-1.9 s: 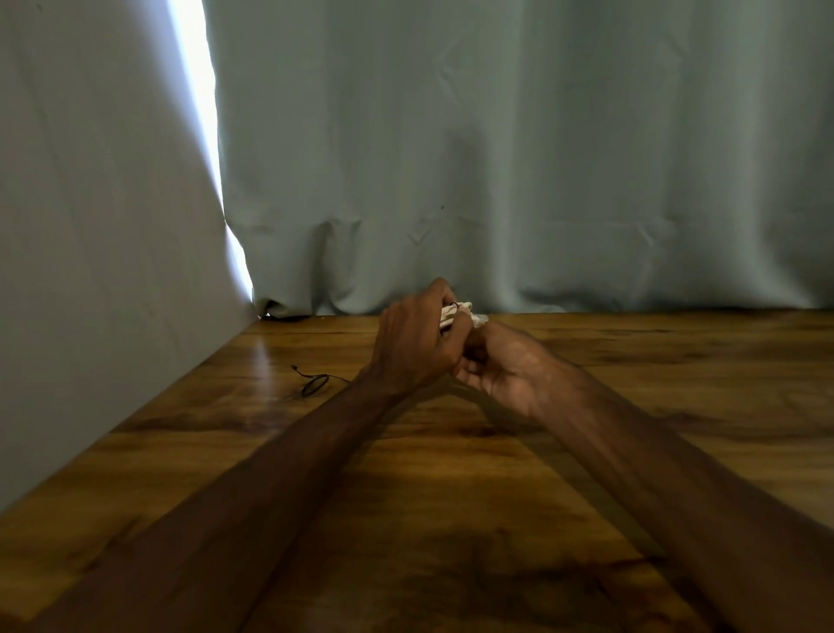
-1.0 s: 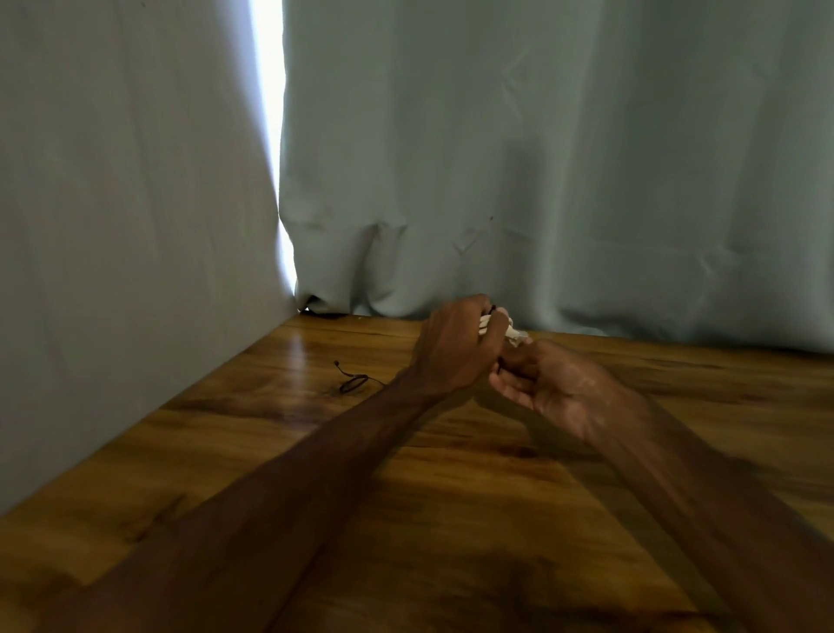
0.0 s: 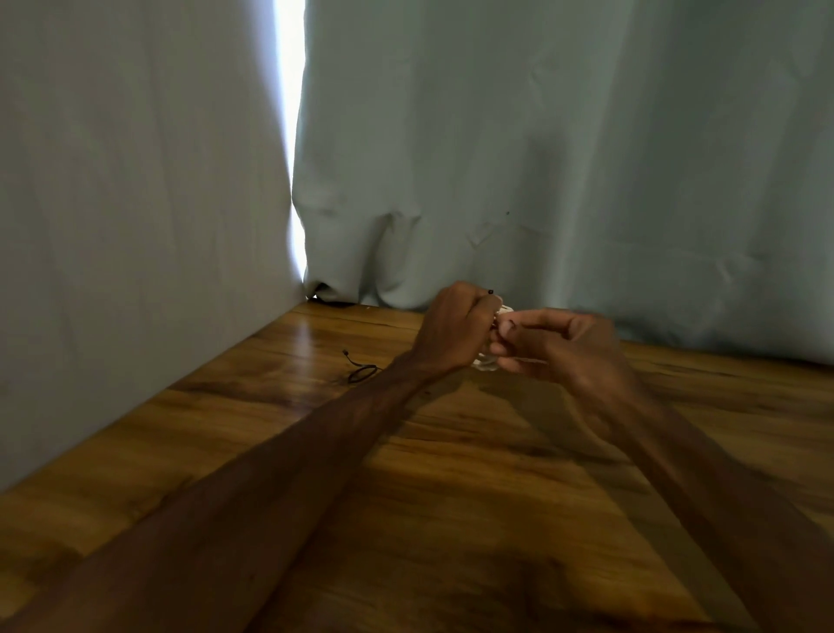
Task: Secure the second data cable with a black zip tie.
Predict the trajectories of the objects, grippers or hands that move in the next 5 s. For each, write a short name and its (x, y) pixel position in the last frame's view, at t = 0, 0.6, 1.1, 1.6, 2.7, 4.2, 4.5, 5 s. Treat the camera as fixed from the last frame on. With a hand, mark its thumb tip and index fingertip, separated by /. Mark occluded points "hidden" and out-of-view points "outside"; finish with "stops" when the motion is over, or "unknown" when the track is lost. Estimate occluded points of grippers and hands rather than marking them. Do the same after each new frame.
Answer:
coiled white twisted data cable: (494, 342) (507, 354) (513, 361) (511, 367) hidden (547, 352) (552, 358) (532, 334)
black zip tie: (495, 313) (519, 328) (524, 338) (516, 356) hidden (571, 333) (561, 332) (537, 330)
left hand: (494, 296)/(486, 329) (511, 309)/(498, 340) (514, 310)/(501, 342) (503, 324)/(488, 330) (525, 341)/(499, 358) (549, 317)/(567, 338) (559, 323)/(563, 353) (533, 324)/(526, 345)
right hand: (508, 329)/(501, 323) (533, 318)/(526, 316) (529, 329)/(524, 323) (522, 337)/(520, 332) (527, 335)/(529, 348) (577, 297)/(578, 305) (567, 304)/(567, 310) (540, 324)/(540, 306)

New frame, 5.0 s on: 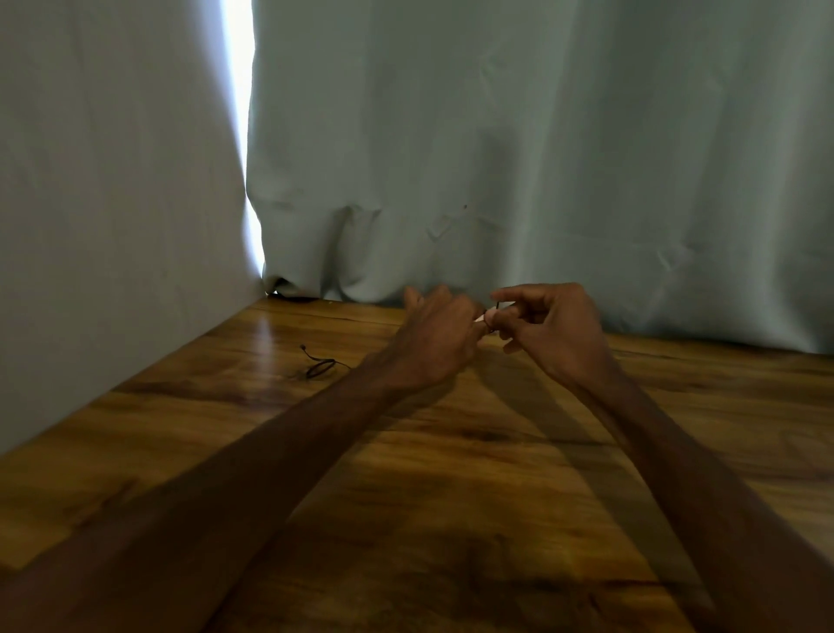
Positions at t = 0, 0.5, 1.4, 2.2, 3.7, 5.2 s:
coiled white twisted data cable: (485, 324) hidden hidden (491, 344) (489, 353) (490, 358)
black zip tie: (490, 320) hidden hidden (499, 317) (490, 321) (500, 336)
left hand: (486, 315)/(479, 335) (475, 334)/(484, 337) (490, 351)/(502, 349) (486, 315)/(486, 343) (495, 308)/(487, 343) (491, 329)/(477, 358)
right hand: (492, 314)/(493, 297) (497, 326)/(492, 322) (515, 333)/(506, 334) (505, 301)/(516, 301) (497, 308)/(495, 301) (511, 320)/(503, 321)

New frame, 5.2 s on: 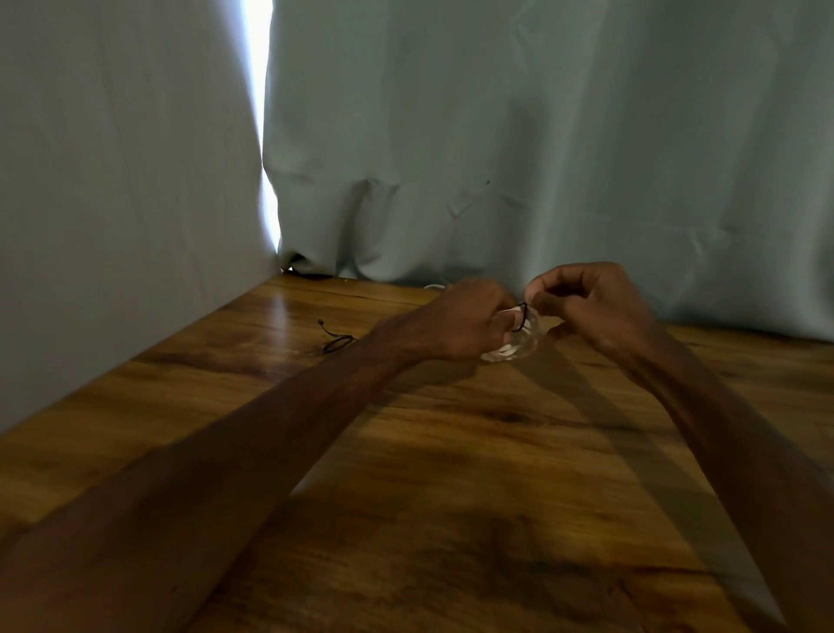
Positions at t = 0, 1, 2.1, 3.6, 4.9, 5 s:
coiled white twisted data cable: (513, 338) (504, 351) (509, 355) (509, 356) (515, 345) (513, 342)
black zip tie: (524, 316) (509, 313) (519, 309) (520, 314) (524, 300) (524, 298)
left hand: (516, 308)/(499, 338) (523, 314)/(500, 344) (523, 325)/(500, 353) (531, 295)/(503, 332) (526, 297)/(511, 334) (524, 298)/(518, 335)
right hand: (536, 299)/(529, 300) (519, 294)/(515, 284) (539, 302)/(532, 302) (531, 280)/(527, 291) (543, 271)/(537, 278) (541, 276)/(533, 272)

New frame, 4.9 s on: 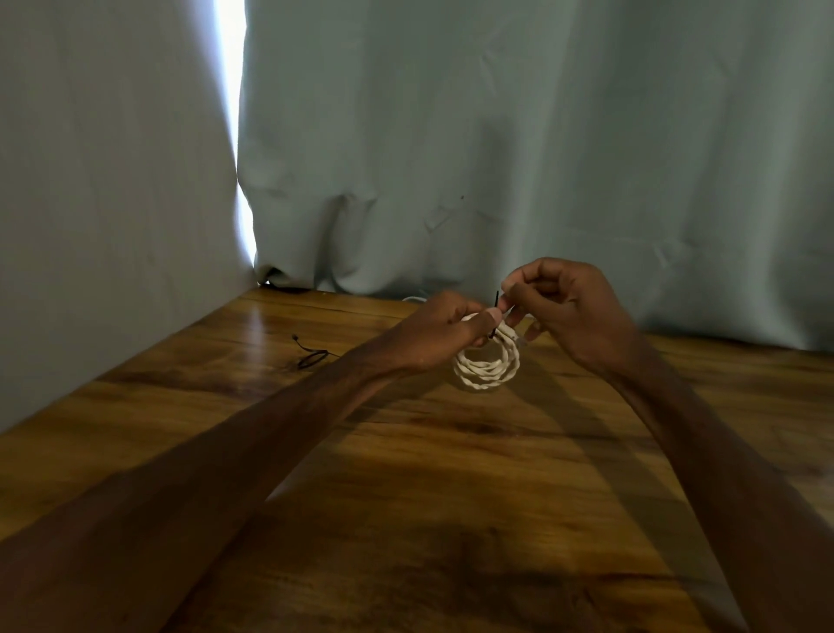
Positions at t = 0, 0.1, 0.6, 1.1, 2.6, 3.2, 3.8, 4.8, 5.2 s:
left hand: (497, 311)/(483, 347) (495, 311)/(490, 348) (502, 310)/(495, 348) (499, 318)/(500, 344) (499, 320)/(494, 340) (499, 315)/(493, 339) (498, 318)/(497, 344) (499, 329)/(493, 350) (500, 330)/(489, 353)
right hand: (513, 285)/(507, 292) (511, 290)/(503, 286) (513, 302)/(508, 302) (512, 300)/(509, 299) (510, 307)/(499, 307) (506, 305)/(498, 301) (505, 310)/(496, 304) (514, 324)/(508, 319) (510, 326)/(505, 326)

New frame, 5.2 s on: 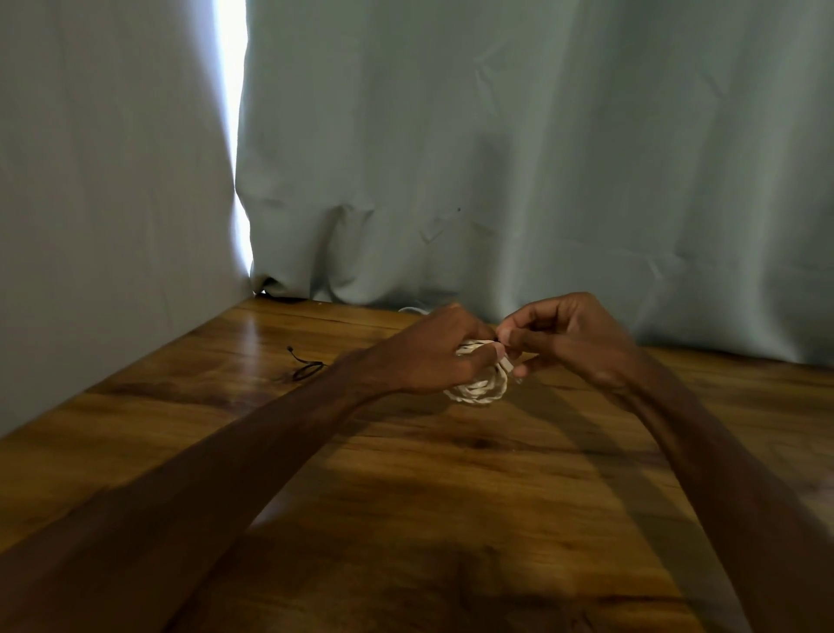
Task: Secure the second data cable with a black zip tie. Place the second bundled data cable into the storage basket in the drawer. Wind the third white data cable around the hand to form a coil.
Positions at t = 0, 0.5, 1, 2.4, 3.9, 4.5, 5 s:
coiled white twisted data cable: (478, 373) (478, 373) (471, 373) outside outside stops
black zip tie: (496, 338) (494, 336) (490, 334) outside hidden hidden hidden
left hand: (496, 343)/(485, 366) (498, 346)/(483, 371) (492, 344)/(478, 371) outside outside outside (743, 481)/(731, 473)
right hand: (506, 339)/(501, 339) (507, 341)/(502, 336) (509, 334)/(495, 323) outside unknown

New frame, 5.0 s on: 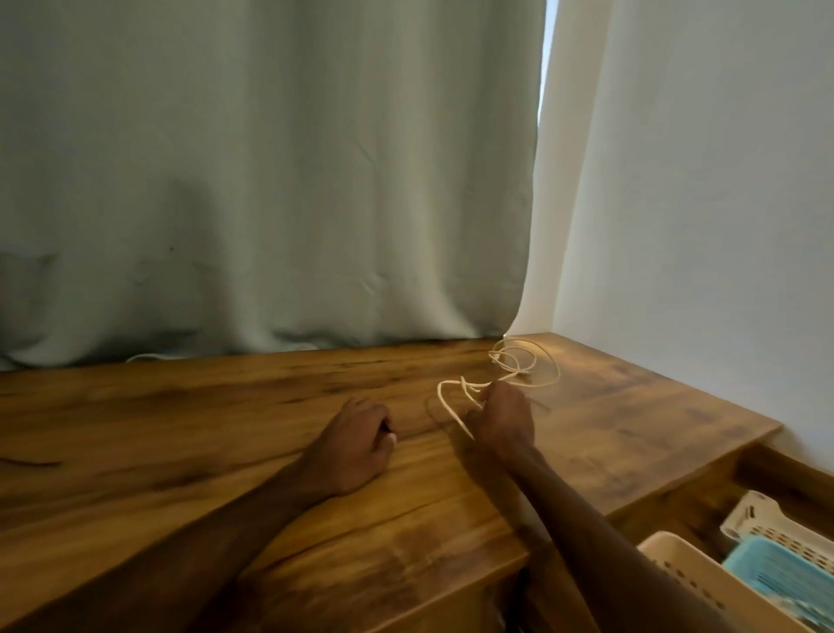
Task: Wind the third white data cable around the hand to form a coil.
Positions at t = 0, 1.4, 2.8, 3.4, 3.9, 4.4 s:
long white data cable: (498, 381) (370, 369) (379, 397) (425, 400) (463, 423) (461, 413)
left hand: (396, 435)/(395, 432) (252, 376)/(246, 372) (317, 384)/(304, 391) (277, 336)/(251, 361) (310, 351)/(334, 353) (323, 361)/(342, 335)
right hand: (467, 413)/(483, 404) (479, 384)/(484, 389) (338, 336)/(340, 366) (408, 355)/(402, 373) (354, 351)/(350, 358) (321, 373)/(318, 414)

